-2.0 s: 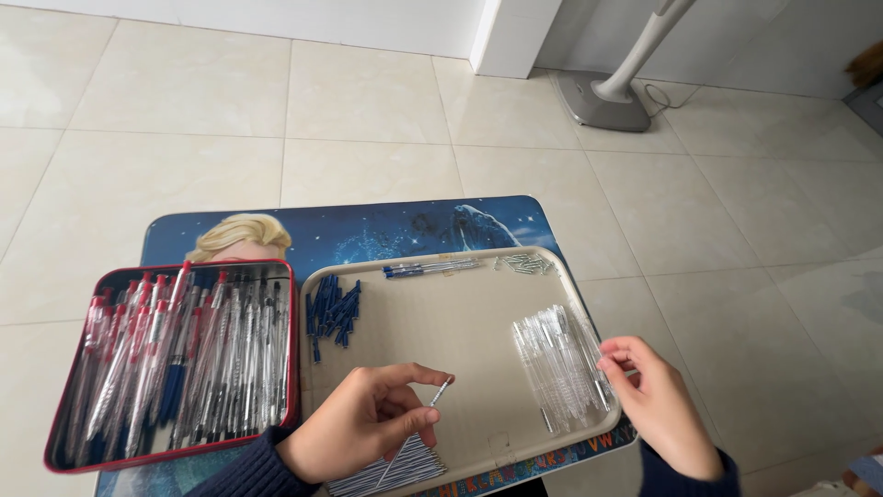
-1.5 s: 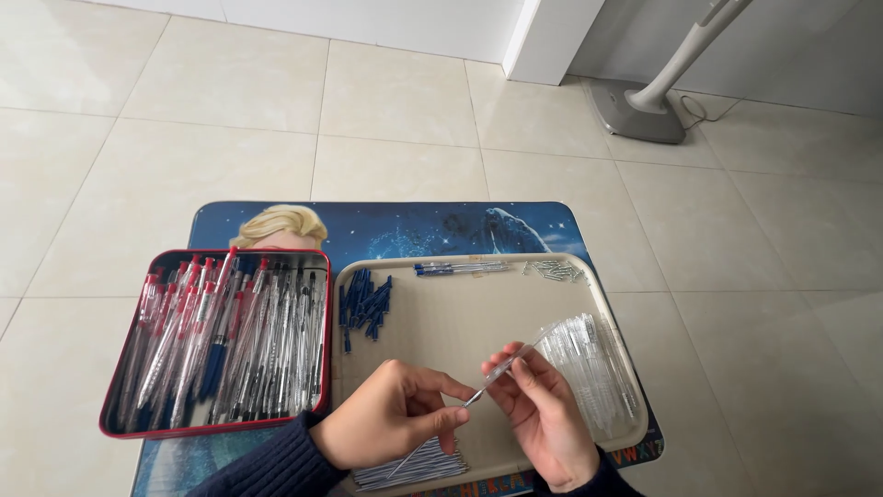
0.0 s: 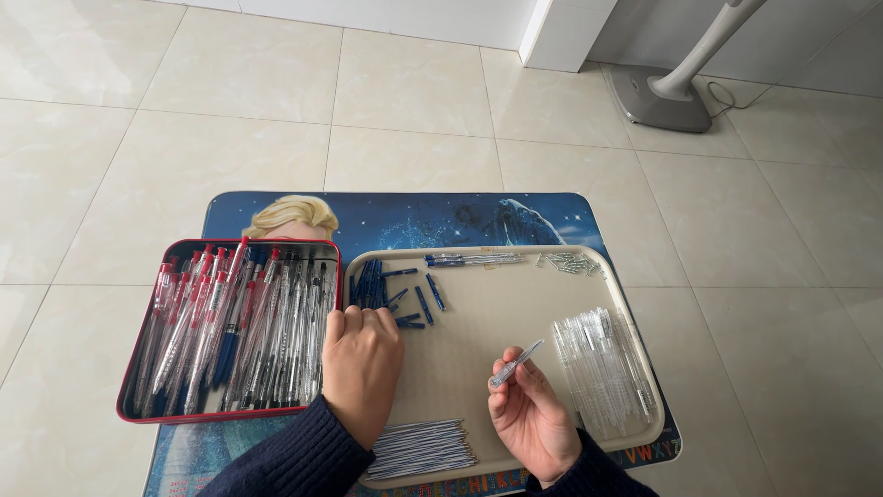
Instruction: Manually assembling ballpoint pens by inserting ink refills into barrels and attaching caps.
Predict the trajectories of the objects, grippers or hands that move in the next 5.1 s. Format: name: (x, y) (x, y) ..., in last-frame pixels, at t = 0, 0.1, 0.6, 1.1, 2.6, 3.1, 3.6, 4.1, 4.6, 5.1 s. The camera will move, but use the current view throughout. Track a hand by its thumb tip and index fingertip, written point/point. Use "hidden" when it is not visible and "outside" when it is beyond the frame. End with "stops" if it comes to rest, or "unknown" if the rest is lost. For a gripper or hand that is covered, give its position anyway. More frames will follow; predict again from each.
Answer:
clear pen barrel: (516, 363) (516, 363) (517, 365) (517, 368) (532, 377) (531, 379) (537, 377) (545, 379) (488, 297) (476, 271)
blue pen cap: hidden hidden hidden hidden (495, 383) (485, 378) (490, 378) (499, 385) (464, 298) (445, 273)
left hand: (364, 330)/(375, 343) (365, 331)/(376, 343) (429, 338)/(457, 300) (400, 328)/(410, 337) (483, 388)/(490, 381) (469, 358)/(486, 370) (469, 358)/(491, 370) (483, 381)/(490, 371) (428, 309)/(436, 308) (440, 334)/(443, 342)
right hand: (519, 371)/(509, 357) (518, 372)/(509, 358) (518, 373)/(509, 359) (519, 376)/(511, 362) (513, 388)/(505, 377) (517, 383)/(507, 371) (521, 381)/(513, 377) (521, 385)/(512, 381) (517, 368)/(521, 337) (524, 370)/(531, 340)

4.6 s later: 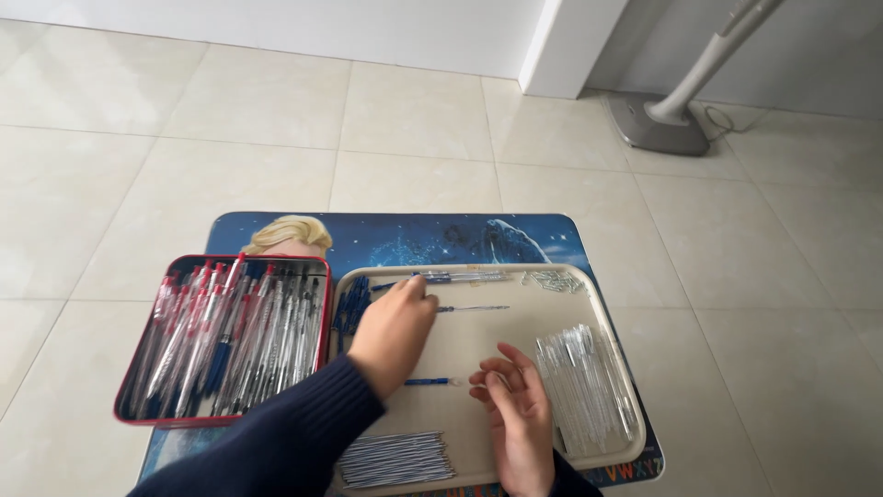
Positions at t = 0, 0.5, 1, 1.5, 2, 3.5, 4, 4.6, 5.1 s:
clear pen barrel: (466, 309) (457, 285) stops
blue pen cap: (443, 309) (428, 287) stops
thin ink refill: hidden hidden hidden hidden (434, 366) (469, 426) (466, 422) (460, 411) (458, 414)
small metal spring: hidden hidden hidden hidden (585, 286) (504, 391) (491, 397) (480, 386) (479, 389)
left hand: (411, 320)/(419, 320) (422, 345)/(425, 353) (411, 443)/(396, 441) (418, 411)/(405, 413) (422, 386)/(413, 386) (467, 445)/(495, 363) (468, 434)/(493, 363) (463, 423)/(484, 362) (464, 421)/(487, 370)
right hand: (492, 377)/(498, 348) (501, 380)/(508, 351) (497, 378)/(501, 354) (525, 401)/(518, 388) (582, 293)/(592, 288) (512, 385)/(507, 371) (493, 397)/(496, 377) (620, 384)/(630, 374) (612, 378)/(621, 370)

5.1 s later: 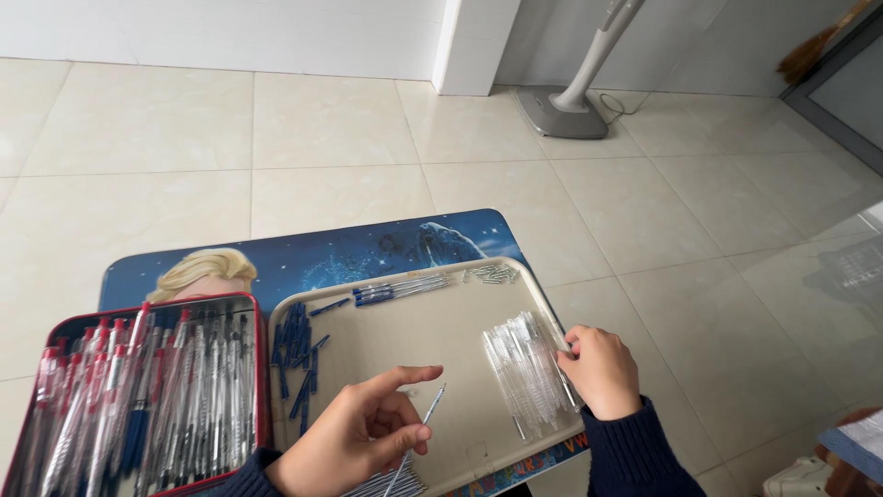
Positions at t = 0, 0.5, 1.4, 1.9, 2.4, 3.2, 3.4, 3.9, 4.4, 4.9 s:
thin ink refill: (422, 425) (423, 438) (395, 428) hidden hidden hidden hidden hidden hidden hidden
clear pen barrel: (567, 376) (521, 351) (459, 372) (463, 368) (462, 364) (464, 364) (457, 368) (464, 380) (456, 392) (460, 379)
blue pen cap: (401, 395) (401, 395) (401, 395) (404, 393) (390, 351) (408, 364) (419, 368) (429, 384) (403, 394) (429, 388)
left hand: (429, 431)/(444, 374) (438, 447)/(454, 416) (422, 403)/(417, 383) (404, 404)/(391, 411) (366, 361)/(371, 363) (384, 364)/(392, 363) (396, 372)/(403, 371) (408, 386)/(424, 372) (413, 403)/(404, 401) (408, 392)/(425, 389)
right hand: (559, 354)/(567, 344) (529, 353)/(517, 338) (454, 384)/(448, 374) (467, 373)/(459, 359) (464, 371)/(459, 360) (465, 371)/(461, 358) (458, 375)/(454, 365) (458, 387)/(456, 378) (432, 401)/(433, 390) (455, 388)/(455, 378)

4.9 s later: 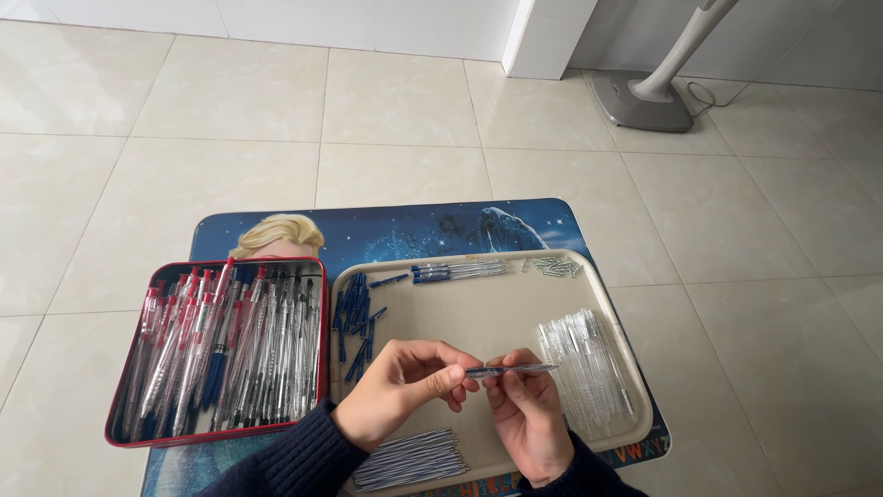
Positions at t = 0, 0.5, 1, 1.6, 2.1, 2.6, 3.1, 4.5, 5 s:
clear pen barrel: (513, 369) (513, 386) (514, 369) (512, 385) (482, 287) (462, 282) stops
blue pen cap: (483, 373) (461, 377) (485, 374) (457, 377) (458, 289) (443, 286) (430, 284) stops
thin ink refill: hidden hidden hidden hidden hidden hidden hidden (431, 361) (478, 400)
small metal spring: hidden hidden hidden hidden hidden hidden hidden (590, 267) (569, 332)
left hand: (464, 373)/(480, 373) (472, 387)/(471, 380) (469, 385)/(486, 376) (469, 388)/(471, 380) (450, 288)/(442, 294) (441, 319)/(437, 333) (414, 446)/(404, 449) (410, 375)/(405, 378) unknown
right hand: (507, 376)/(507, 366) (487, 390)/(489, 381) (511, 376)/(509, 364) (490, 389)/(490, 383) (488, 378)/(486, 353) (499, 378)/(495, 356) (489, 377)/(485, 370) (608, 279)/(589, 281) (551, 369)/(528, 346)

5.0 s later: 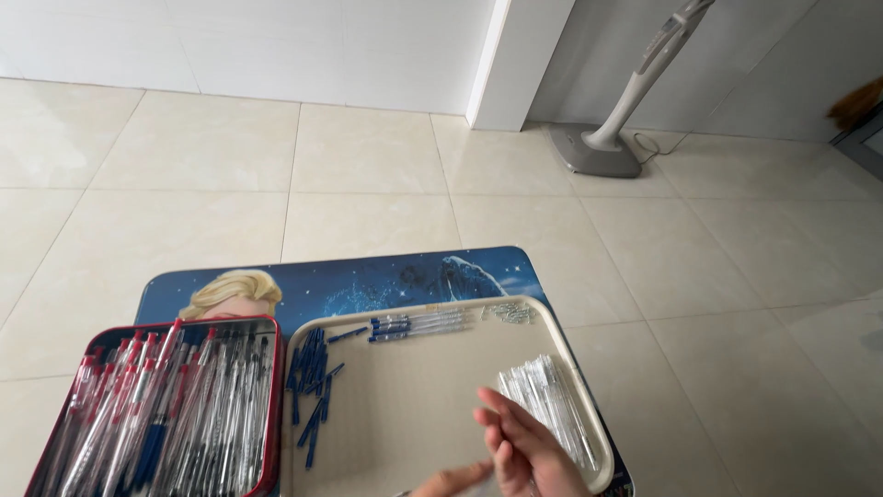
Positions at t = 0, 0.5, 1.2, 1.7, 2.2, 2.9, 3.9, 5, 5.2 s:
thin ink refill: (435, 461) outside outside (442, 473) (443, 480) (440, 491) hidden hidden hidden
clear pen barrel: hidden hidden hidden (593, 423) (607, 409) (516, 425) (473, 437) stops
small metal spring: (525, 382) (504, 463) (493, 470) (455, 458) (459, 465) (458, 474) hidden hidden hidden
right hand: (508, 422)/(487, 398) (508, 391)/(471, 386) (526, 402)/(468, 402) (577, 414)/(579, 408) (592, 424)/(566, 418) (523, 425)/(505, 427) (474, 440)/(468, 431) stops

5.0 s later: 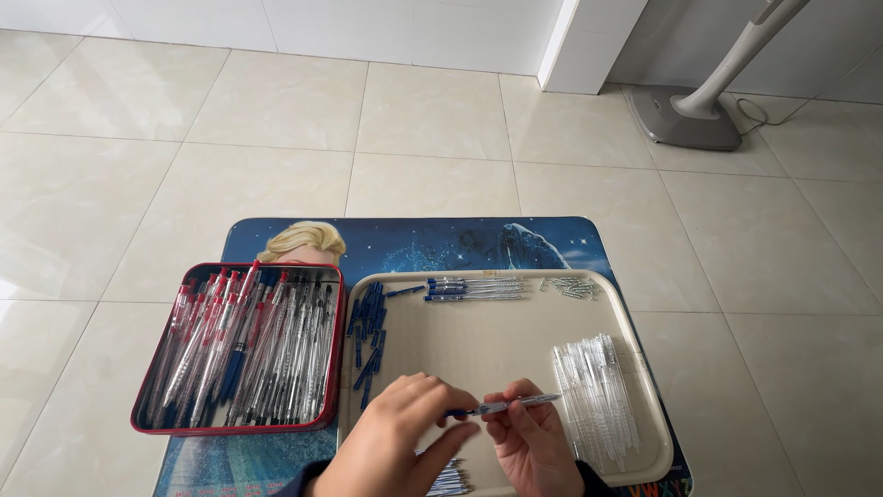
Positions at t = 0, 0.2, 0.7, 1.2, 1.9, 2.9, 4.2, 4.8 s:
clear pen barrel: (517, 403) (516, 402) (509, 409) (515, 407) (517, 407) (489, 297) (472, 303) (472, 303)
blue pen cap: (459, 411) (462, 409) (473, 420) (486, 417) (486, 418) (458, 296) (440, 306) (440, 306)
thin ink refill: hidden hidden hidden hidden hidden hidden (437, 438) (449, 422)
left hand: (477, 428)/(472, 410) (450, 394)/(471, 394) (460, 399)/(494, 404) (471, 423)/(495, 407) (476, 429)/(496, 411) (425, 288)/(441, 295) (417, 445)/(412, 443) (432, 435)/(423, 429)
right hand: (514, 403)/(509, 396) (519, 402)/(511, 395) (507, 412)/(496, 403) (504, 411)/(501, 402) (506, 411)/(501, 403) (495, 403)/(486, 376) (518, 415)/(512, 411) (594, 284)/(591, 290)

